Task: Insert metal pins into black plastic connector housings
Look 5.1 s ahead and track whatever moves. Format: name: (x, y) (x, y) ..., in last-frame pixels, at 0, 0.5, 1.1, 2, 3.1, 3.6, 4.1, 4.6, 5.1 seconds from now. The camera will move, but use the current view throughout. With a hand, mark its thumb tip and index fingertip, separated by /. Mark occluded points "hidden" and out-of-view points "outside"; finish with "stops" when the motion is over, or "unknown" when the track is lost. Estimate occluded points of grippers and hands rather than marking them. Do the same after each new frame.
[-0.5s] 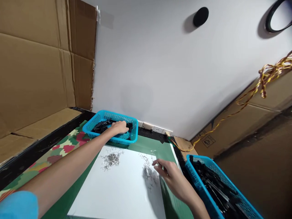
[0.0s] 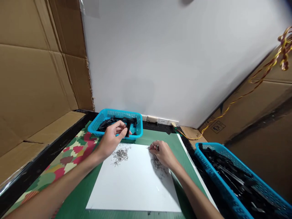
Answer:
black plastic connector housing: (128, 128) (138, 160) (137, 165) (136, 154) (137, 159) (137, 158) (138, 160) (141, 157) (144, 158)
thin metal pick tool: hidden hidden (155, 152) hidden (148, 169) (157, 168) (157, 170) (158, 172) (159, 174)
left hand: (130, 129)/(127, 131) (137, 156)/(137, 158) (139, 155)/(138, 161) (138, 159)/(139, 158) (140, 171)/(137, 160) (141, 171)/(138, 160) (141, 176)/(139, 167) (140, 166)/(143, 166) (140, 161)/(144, 161)
right hand: (153, 150)/(151, 152) (151, 149)/(153, 154) (144, 157)/(143, 155) (145, 159)/(140, 162) (147, 162)/(140, 163) (145, 162)/(142, 166) (143, 167)/(141, 167) (143, 168)/(142, 154) (156, 159)/(144, 160)

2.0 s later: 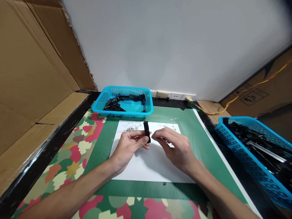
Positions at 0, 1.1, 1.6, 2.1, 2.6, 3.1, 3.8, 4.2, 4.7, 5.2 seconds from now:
black plastic connector housing: (147, 132) (149, 138) (149, 136) (150, 138) (153, 136) (157, 136) (149, 139) (151, 139) (148, 143) (148, 143)
thin metal pick tool: hidden (162, 147) (173, 146) (174, 148) (175, 151) (176, 153) hidden hidden hidden hidden
left hand: (150, 138)/(151, 136) (153, 149)/(148, 138) (154, 150)/(149, 138) (155, 154)/(151, 145) (153, 145)/(156, 144) (152, 140)/(157, 139) (149, 142)/(148, 137) (145, 144)/(149, 142) (146, 146)/(151, 145) (146, 146)/(150, 146)
right hand: (158, 137)/(153, 141) (161, 140)/(153, 142) (158, 140)/(155, 145) (156, 145)/(154, 146) (157, 147)/(155, 132) (171, 137)/(158, 138) (159, 138)/(153, 138) (160, 134)/(150, 129) (150, 134)/(152, 135) (149, 135)/(150, 138)

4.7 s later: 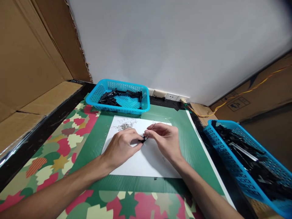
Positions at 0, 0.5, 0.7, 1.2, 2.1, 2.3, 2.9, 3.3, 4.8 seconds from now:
left hand: (141, 142)/(145, 142) (140, 142)/(144, 142) (140, 142)/(142, 144) (141, 142)/(144, 142) (139, 140)/(144, 138) (139, 140)/(144, 138) (142, 136)/(147, 131) (146, 134)/(146, 134) (142, 143)/(145, 140)
right hand: (146, 131)/(148, 132) (145, 132)/(146, 135) (144, 133)/(146, 137) (149, 127)/(150, 130) (148, 139)/(142, 142) (146, 139)/(143, 141) (148, 131)/(147, 132) (148, 130)/(146, 129) (150, 136)/(148, 138)

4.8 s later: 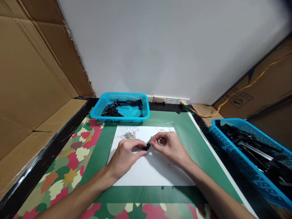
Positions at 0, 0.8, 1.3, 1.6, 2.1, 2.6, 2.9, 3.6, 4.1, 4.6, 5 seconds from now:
black plastic connector housing: (147, 147) (145, 140) (144, 139) (144, 138) (144, 136) (143, 136) (143, 136) (144, 137) (144, 137) (145, 137) (146, 138)
left hand: (146, 151)/(147, 148) (144, 149)/(146, 149) (143, 147)/(142, 142) (142, 147)/(142, 145) (142, 146)/(140, 144) (141, 145)/(140, 145) (141, 146)/(140, 146) (142, 146)/(140, 146) (141, 146)/(141, 146) (141, 147)/(142, 148) (138, 148)/(144, 151)
right hand: (152, 143)/(150, 145) (147, 145)/(146, 149) (147, 143)/(147, 146) (147, 144)/(146, 148) (146, 142)/(145, 146) (145, 142)/(145, 147) (145, 143)/(144, 147) (145, 143)/(145, 147) (146, 144)/(144, 145) (150, 147)/(145, 146) (151, 148)/(146, 150)

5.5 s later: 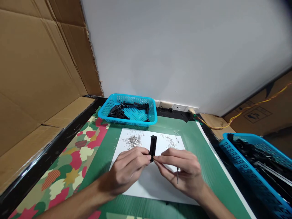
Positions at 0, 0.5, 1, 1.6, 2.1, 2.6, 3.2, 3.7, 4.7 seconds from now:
black plastic connector housing: (153, 147) (152, 146) (157, 150) (158, 148) (155, 150) (153, 154) (153, 155) (154, 155) (143, 136)
thin metal pick tool: (177, 174) (170, 180) (172, 172) (168, 167) (162, 157) (156, 148) (157, 145) (157, 147) hidden
left hand: (143, 160)/(152, 163) (144, 159)/(152, 160) (152, 161)/(153, 162) (150, 156)/(154, 151) (149, 157)/(152, 156) (149, 157)/(151, 161) (149, 158)/(150, 162) (150, 158)/(150, 162) (143, 140)/(142, 134)
right hand: (159, 161)/(154, 162) (162, 159)/(155, 160) (170, 154)/(157, 147) (166, 152)/(159, 152) (164, 145)/(159, 147) (157, 142)/(156, 148) (156, 145)/(155, 154) (155, 146)/(154, 155) (167, 146)/(167, 147)

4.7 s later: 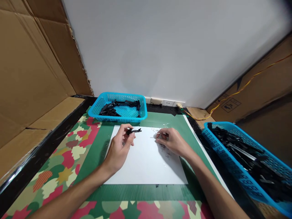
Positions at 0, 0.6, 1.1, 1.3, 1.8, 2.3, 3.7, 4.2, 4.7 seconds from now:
black plastic connector housing: (134, 131) (133, 130) (138, 132) (142, 136) (140, 135) (144, 144) hidden (122, 120) (122, 121)
left hand: (133, 133)/(133, 129) (133, 134)/(129, 131) (138, 138)/(136, 140) (140, 140)/(138, 139) (138, 138)/(137, 136) (140, 140)/(144, 145) unknown
right hand: (157, 138)/(157, 139) (158, 136)/(158, 138) (157, 134)/(158, 137) (156, 133)/(157, 135) (154, 136)/(154, 135) (150, 145)/(149, 142) (138, 130)/(137, 132) (137, 132)/(136, 133) (136, 129)/(137, 131)

